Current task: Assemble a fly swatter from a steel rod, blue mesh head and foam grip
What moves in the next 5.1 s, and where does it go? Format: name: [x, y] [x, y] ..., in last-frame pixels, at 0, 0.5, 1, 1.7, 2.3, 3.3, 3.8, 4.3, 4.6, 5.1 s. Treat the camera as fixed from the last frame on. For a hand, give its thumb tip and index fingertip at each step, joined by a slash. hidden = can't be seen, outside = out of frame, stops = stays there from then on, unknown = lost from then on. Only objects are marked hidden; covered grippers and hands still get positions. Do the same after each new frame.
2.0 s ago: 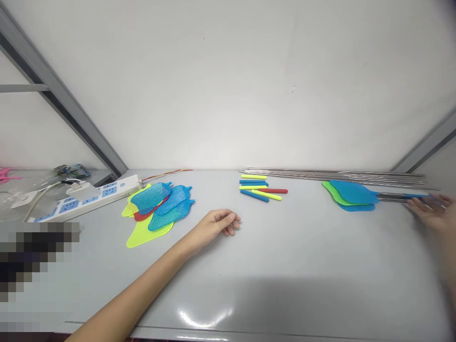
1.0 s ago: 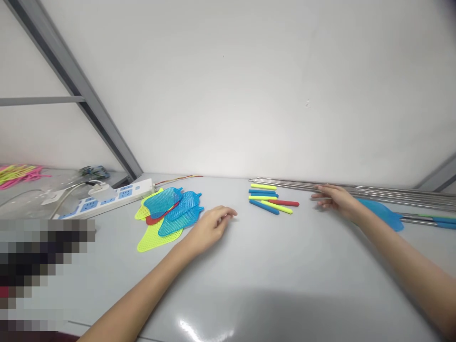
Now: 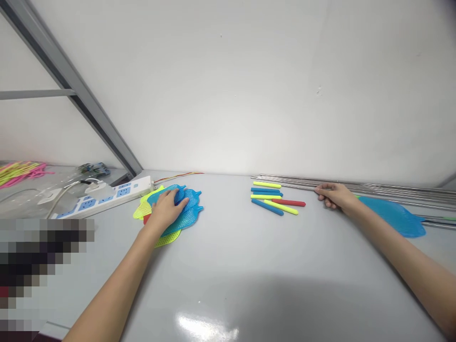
blue mesh swatter head: [166, 197] [181, 196] [196, 196] [214, 208] [217, 209] [178, 203] [176, 205] stops
steel rod: hidden hidden [355, 185] [362, 184] hidden hidden hidden [366, 185] [370, 184] [368, 181]
left hand: [188, 198]/[179, 190] [194, 196]/[194, 191] [204, 196]/[202, 192] [229, 215]/[227, 213] [231, 217]/[232, 215] [184, 196]/[181, 196] unknown
right hand: [314, 192]/[315, 191] [321, 187]/[319, 191] [327, 181]/[326, 182] [337, 183]/[334, 178] [330, 186]/[329, 180] [326, 193]/[326, 190] [328, 190]/[326, 190] [336, 178]/[333, 178] [345, 176]/[341, 175] [342, 176]/[343, 173]

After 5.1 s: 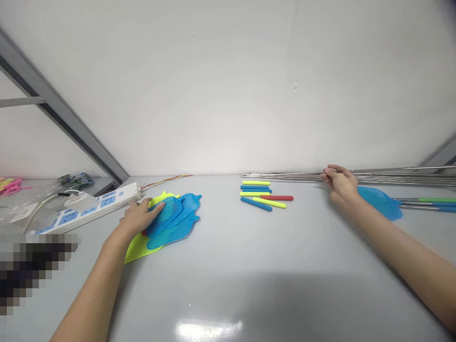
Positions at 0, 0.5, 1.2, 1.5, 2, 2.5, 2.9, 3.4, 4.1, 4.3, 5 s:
steel rod: [349, 171] [335, 176] [308, 200] [305, 209] [304, 210] [304, 247] [298, 249] [293, 248] [294, 253] stops
left hand: [164, 202]/[153, 200] [173, 190]/[167, 180] [218, 213]/[223, 202] [222, 219]/[223, 219] [227, 222]/[213, 232] [235, 240]/[211, 248] [234, 245]/[220, 254] [232, 246]/[224, 255] [234, 241]/[227, 247] [234, 238]/[227, 233] [230, 236]/[215, 245]
right hand: [326, 169]/[326, 165] [300, 169]/[299, 164] [262, 204]/[252, 196] [256, 222]/[241, 210] [251, 228]/[248, 241] [252, 233]/[253, 268] [251, 241]/[255, 271] [251, 239]/[253, 271] [250, 238]/[250, 269] [252, 234]/[250, 263] [251, 242]/[251, 267]

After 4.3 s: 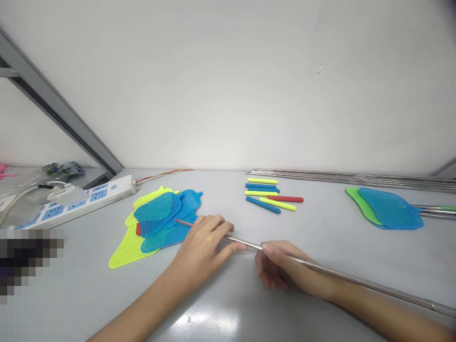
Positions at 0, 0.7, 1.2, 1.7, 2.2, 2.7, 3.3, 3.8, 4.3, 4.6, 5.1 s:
steel rod: [314, 267] [313, 271] [314, 270] [316, 274] [317, 269] [318, 270] [318, 269] [321, 262] [328, 248] stops
left hand: [241, 245]/[232, 237] [236, 242]/[219, 252] [237, 240]/[220, 252] [243, 250]/[220, 252] [236, 244]/[219, 255] [235, 244]/[219, 256] [238, 243]/[224, 257] [244, 244]/[233, 251] [231, 232]/[220, 236] [229, 231]/[218, 241] [230, 237]/[214, 245]
right hand: [265, 244]/[261, 277] [263, 254]/[262, 282] [262, 251]/[260, 276] [262, 253]/[261, 280] [262, 248]/[259, 277] [262, 252]/[259, 277] [262, 250]/[258, 276] [268, 244]/[264, 269] [273, 234]/[270, 258] [273, 233]/[270, 258] [271, 238]/[271, 262]

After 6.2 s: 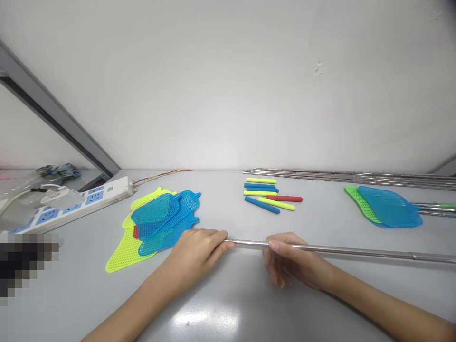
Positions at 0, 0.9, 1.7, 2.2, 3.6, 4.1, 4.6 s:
left hand: [232, 243]/[217, 253] [235, 245]/[220, 258] [237, 246]/[222, 261] [238, 244]/[235, 249] [212, 230]/[207, 240] [224, 237]/[212, 250] [225, 239]/[214, 252]
right hand: [270, 243]/[269, 267] [269, 243]/[263, 270] [269, 244]/[254, 261] [269, 244]/[253, 259] [283, 229]/[269, 254] [279, 231]/[269, 261] [279, 231]/[268, 262]

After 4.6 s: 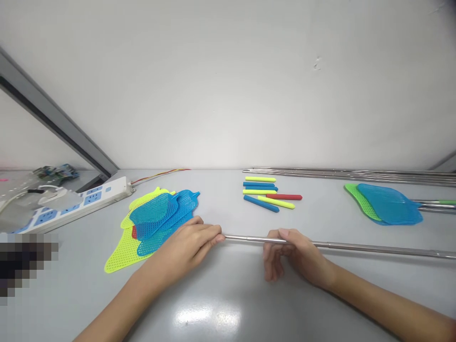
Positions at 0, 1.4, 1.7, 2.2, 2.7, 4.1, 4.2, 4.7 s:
steel rod: [328, 245] [327, 245] [327, 245] [326, 247] [326, 247] [329, 245] [331, 244] [338, 259]
left hand: [223, 238]/[212, 252] [228, 245]/[215, 258] [228, 246]/[215, 259] [229, 246]/[216, 259] [231, 246]/[219, 260] [230, 247]/[217, 261] [228, 245]/[215, 259] [226, 245]/[214, 257]
right hand: [277, 230]/[267, 261] [276, 232]/[267, 265] [276, 232]/[267, 265] [275, 233]/[267, 266] [275, 233]/[267, 267] [272, 231]/[266, 267] [272, 230]/[264, 265] [267, 241]/[256, 268]

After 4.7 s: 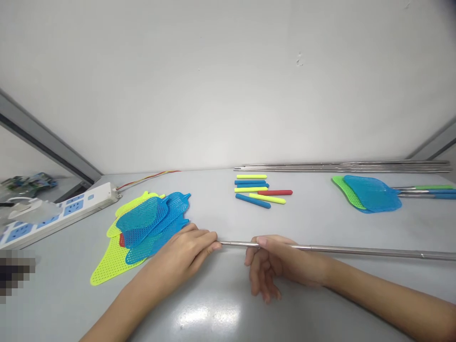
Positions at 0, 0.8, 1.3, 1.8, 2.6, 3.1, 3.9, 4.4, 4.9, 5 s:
steel rod: [326, 250] [329, 239] [330, 238] [327, 241] [326, 242] [327, 242] [328, 243] [326, 239] [330, 243] [329, 246]
left hand: [218, 246]/[207, 258] [223, 246]/[213, 258] [223, 243]/[214, 255] [210, 252]/[209, 249] [216, 244]/[206, 256] [219, 245]/[214, 255] [223, 247]/[216, 258] [221, 258]/[214, 256] [212, 248]/[203, 263] [211, 246]/[204, 262]
right hand: [258, 238]/[248, 266] [258, 238]/[247, 259] [257, 238]/[244, 258] [259, 240]/[248, 261] [259, 238]/[247, 260] [259, 237]/[247, 260] [258, 239]/[244, 263] [261, 239]/[246, 260] [259, 254]/[240, 259] [263, 240]/[240, 261]

